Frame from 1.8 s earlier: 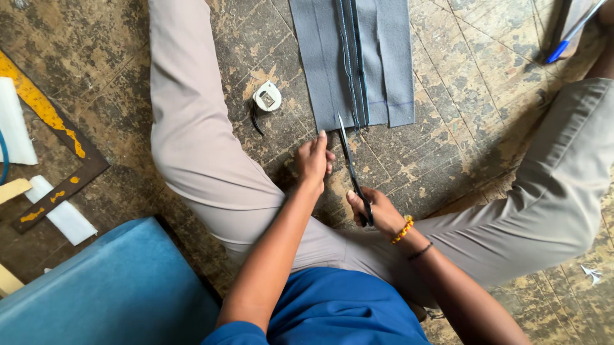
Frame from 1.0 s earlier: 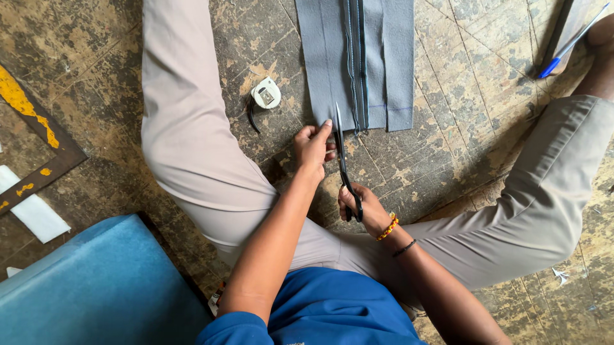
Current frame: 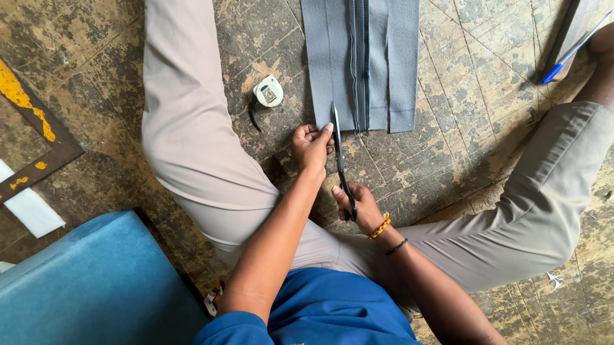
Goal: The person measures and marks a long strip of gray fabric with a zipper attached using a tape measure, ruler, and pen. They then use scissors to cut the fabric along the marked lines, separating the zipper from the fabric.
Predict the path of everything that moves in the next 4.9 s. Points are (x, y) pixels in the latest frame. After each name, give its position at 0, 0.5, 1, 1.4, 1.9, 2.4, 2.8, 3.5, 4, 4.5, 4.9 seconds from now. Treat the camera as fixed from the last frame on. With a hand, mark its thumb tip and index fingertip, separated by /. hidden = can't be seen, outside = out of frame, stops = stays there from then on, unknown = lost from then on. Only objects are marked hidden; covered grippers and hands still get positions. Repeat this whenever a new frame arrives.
black-handled scissors: (341, 165) (340, 148) (341, 137) (340, 125) (340, 109) (340, 90) (334, 72) (332, 66) (330, 48) (329, 29) (329, 5)
long gray fabric with zipper: (360, 65) (358, 51) (358, 41) (360, 38) (362, 30) (364, 15) outside outside outside stops
right hand: (334, 188)/(340, 200) (333, 170)/(338, 181) (334, 163)/(339, 171) (335, 151)/(336, 158) (335, 135)/(336, 145) (334, 112)/(338, 128) (333, 92)/(335, 112) (327, 90)/(334, 107) (324, 70)/(330, 90) (323, 46)/(332, 69) (325, 25)/(330, 53)

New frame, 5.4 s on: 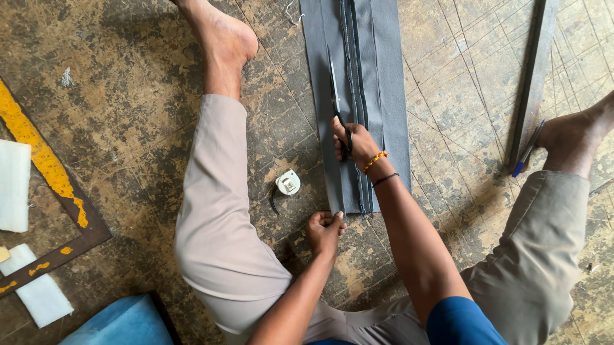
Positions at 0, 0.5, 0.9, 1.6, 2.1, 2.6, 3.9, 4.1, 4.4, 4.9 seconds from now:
black-handled scissors: (337, 106) (334, 90) (333, 78) (331, 60) (328, 45) (328, 38) (468, 133) (471, 150) (472, 159) (472, 159)
long gray fabric with zipper: (356, 94) (357, 86) (356, 82) (361, 66) (364, 61) (370, 70) (348, 88) (355, 114) (354, 119) (349, 90)
narrow gray fabric strip with blue back: (329, 163) (330, 161) (330, 158) (330, 156) (329, 153) (330, 153) (350, 180) (350, 180) (343, 171) (327, 176)
wider gray fabric strip with blue back: (394, 134) (394, 134) (394, 134) (394, 134) (394, 134) (394, 134) (394, 134) (394, 134) (394, 134) (393, 153)
left hand: (341, 213)/(336, 216) (340, 216)/(337, 218) (340, 217)/(337, 219) (339, 218)/(336, 221) (340, 218)/(337, 221) (340, 218)/(337, 222) (376, 247)/(366, 246) (413, 290)/(396, 287) (356, 208)/(351, 194) (337, 220)/(336, 218)
right hand: (334, 121)/(337, 138) (331, 104)/(335, 125) (330, 91)/(333, 113) (323, 71)/(332, 94) (321, 52)/(329, 77) (318, 45)/(328, 70) (454, 167)/(471, 161) (462, 177)/(467, 175) (372, 214)/(388, 194) (394, 196)/(411, 181)

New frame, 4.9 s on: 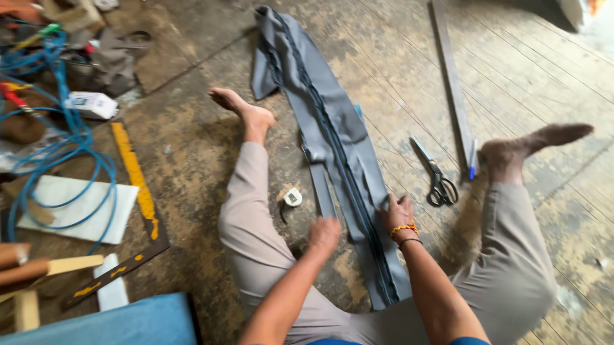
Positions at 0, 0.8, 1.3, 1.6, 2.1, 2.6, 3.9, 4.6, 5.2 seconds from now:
black-handled scissors: (435, 172) (434, 170) (433, 177) (417, 177) (350, 183) (356, 175) (394, 199) (364, 174) (423, 186)
long gray fabric with zipper: (331, 134) (338, 150) (338, 138) (328, 117) stops
narrow gray fabric strip with blue back: (322, 192) (331, 250) (331, 250) (331, 250) (331, 250) (331, 250) (346, 276) (359, 274) (381, 236)
wider gray fabric strip with blue back: (374, 177) (404, 214) (404, 214) (396, 194) (398, 194) (400, 193) hidden hidden hidden
left hand: (336, 231)/(336, 232) (390, 239)/(385, 234) (389, 194)/(392, 191) (401, 213)/(408, 205) (410, 220)/(415, 206) (411, 218)/(416, 207) (341, 200)/(332, 203) (343, 213)/(344, 214) (390, 211)/(368, 221)
right hand: (378, 205)/(389, 191) (440, 191)/(445, 183) (433, 198)/(442, 196) (416, 188)/(412, 203) (345, 179)/(332, 200) (348, 165)/(341, 181) (405, 210)/(415, 217) (382, 182)/(396, 174) (418, 208)/(434, 203)

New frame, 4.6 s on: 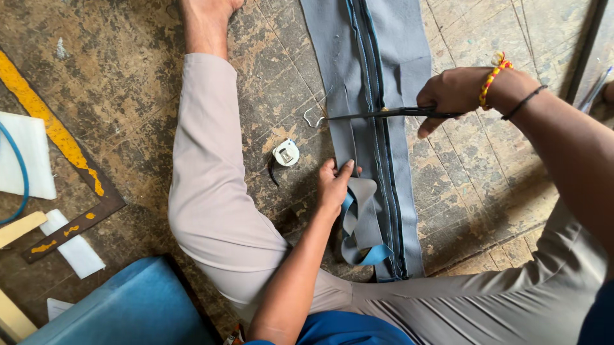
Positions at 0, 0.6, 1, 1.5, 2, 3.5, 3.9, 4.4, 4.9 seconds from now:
black-handled scissors: (393, 113) (473, 125) (469, 131) (465, 153) stops
long gray fabric with zipper: (374, 101) (374, 101) (374, 101) (374, 101) (374, 101) (374, 101) (374, 101) (374, 101) (393, 188)
narrow gray fabric strip with blue back: (361, 218) (402, 222) (377, 274) (371, 252) hidden hidden hidden hidden hidden
wider gray fabric strip with blue back: hidden hidden (461, 244) (404, 226) hidden hidden hidden hidden hidden
left hand: (352, 163)/(354, 162) (440, 256)/(398, 250) (428, 252)/(425, 230) (431, 269)/(464, 246) (372, 221)/(378, 188) outside outside/(254, 318) (239, 288)/(240, 259) (270, 223)/(256, 198)
right hand: (420, 139)/(444, 122) (452, 156)/(477, 150) (440, 162)/(441, 157) (410, 238)/(378, 211) outside outside (449, 281)/(449, 264) (442, 281)/(440, 269) (483, 287)/(482, 281)

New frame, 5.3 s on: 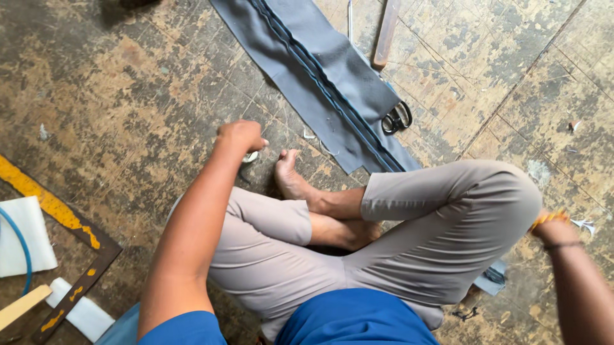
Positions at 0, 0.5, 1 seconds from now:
black-handled scissors: (395, 113) (385, 86) (429, 132)
long gray fabric with zipper: (312, 72) (290, 54) hidden
left hand: (266, 145)/(252, 137) (243, 40)/(228, 34) unknown
right hand: (505, 190)/(510, 191) (400, 109)/(398, 92) (446, 145)/(446, 143)

